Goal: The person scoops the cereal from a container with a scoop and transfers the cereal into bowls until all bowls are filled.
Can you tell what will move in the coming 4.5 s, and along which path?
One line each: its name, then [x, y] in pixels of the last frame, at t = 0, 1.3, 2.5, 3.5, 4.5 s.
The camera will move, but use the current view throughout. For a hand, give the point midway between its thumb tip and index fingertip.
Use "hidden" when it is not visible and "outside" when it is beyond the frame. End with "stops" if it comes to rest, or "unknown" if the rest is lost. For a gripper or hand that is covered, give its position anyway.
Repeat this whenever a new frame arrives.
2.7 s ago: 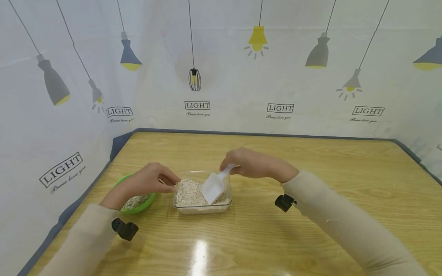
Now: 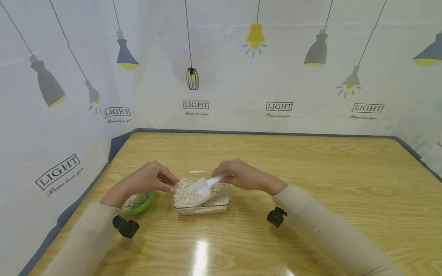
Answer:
white plastic scoop: [203, 187] [212, 176] [180, 164] [147, 170] [135, 182]
left hand: [179, 185] [178, 183] [133, 177] [122, 182] [123, 182]
right hand: [216, 178] [226, 169] [198, 156] [165, 160] [148, 165]

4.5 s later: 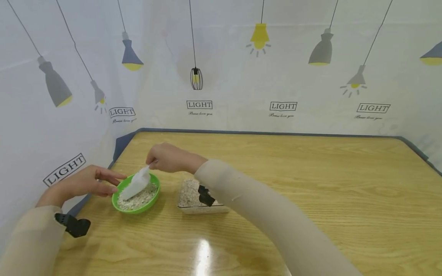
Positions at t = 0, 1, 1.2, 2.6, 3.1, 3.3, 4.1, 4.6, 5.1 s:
white plastic scoop: [139, 181] [153, 171] [154, 170] [195, 162] [209, 172] [216, 175] [213, 178] [208, 177] [204, 181]
left hand: [128, 181] [128, 182] [128, 182] [163, 170] [183, 180] [185, 183] stops
right hand: [153, 165] [166, 161] [166, 160] [208, 153] [221, 161] [226, 163] [222, 167] [218, 169] [215, 172]

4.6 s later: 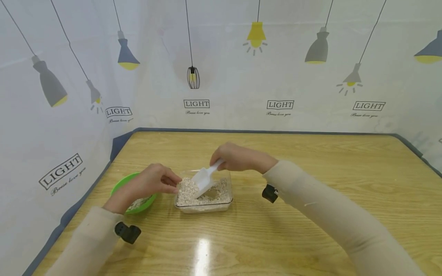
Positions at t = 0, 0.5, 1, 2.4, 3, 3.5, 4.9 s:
white plastic scoop: [205, 176] [202, 180] [201, 180] [207, 163] [193, 160] [177, 162] [158, 163]
left hand: [183, 184] [183, 184] [183, 184] [177, 181] [152, 173] [132, 174] [127, 181]
right hand: [216, 168] [212, 171] [215, 171] [223, 158] [210, 152] [195, 154] [172, 152]

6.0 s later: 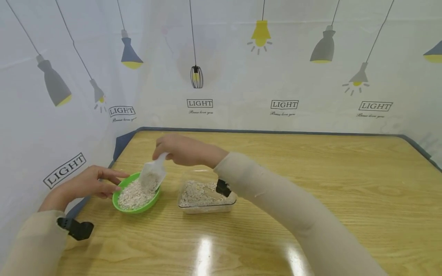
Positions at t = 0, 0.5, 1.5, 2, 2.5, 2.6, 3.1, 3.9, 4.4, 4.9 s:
white plastic scoop: [154, 171] [147, 173] [186, 162] [210, 169] [224, 179] [224, 179] [225, 183] [224, 186] [222, 188] [216, 190]
left hand: [131, 180] [130, 180] [139, 170] [168, 173] [181, 182] [182, 183] [184, 186] stops
right hand: [165, 160] [159, 160] [199, 153] [220, 159] [229, 165] [229, 165] [229, 169] [232, 175] [231, 182] [227, 184]

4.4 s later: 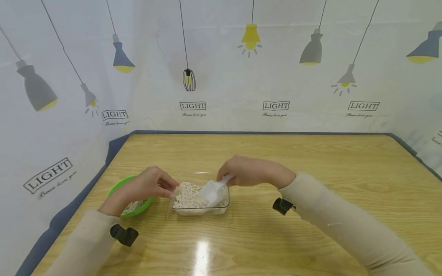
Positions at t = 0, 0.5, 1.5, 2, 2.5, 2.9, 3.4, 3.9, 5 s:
white plastic scoop: [215, 189] [209, 191] [204, 191] [206, 187] [210, 181] [206, 177] [199, 170] [185, 166] [151, 169]
left hand: [180, 188] [180, 188] [180, 189] [179, 189] [176, 187] [167, 185] [146, 180] [128, 177] [122, 185]
right hand: [223, 182] [220, 185] [217, 181] [220, 177] [223, 172] [221, 168] [214, 161] [201, 157] [167, 158]

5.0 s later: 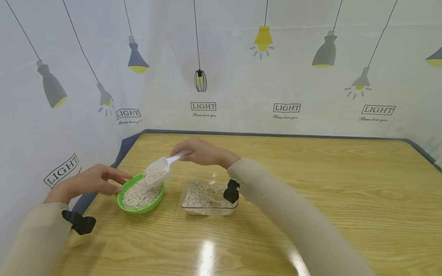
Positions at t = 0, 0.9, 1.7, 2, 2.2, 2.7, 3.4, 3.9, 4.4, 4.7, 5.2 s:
white plastic scoop: [162, 167] [145, 176] [159, 166] [160, 166] [159, 169] [153, 172] [155, 163] [180, 160] [206, 169] [216, 178] [217, 185]
left hand: [133, 182] [133, 181] [133, 181] [134, 181] [134, 181] [134, 181] [134, 180] [144, 170] [178, 176] [187, 182] [190, 188]
right hand: [178, 157] [161, 164] [173, 157] [175, 157] [173, 159] [167, 161] [172, 153] [193, 150] [217, 158] [225, 165] [225, 174]

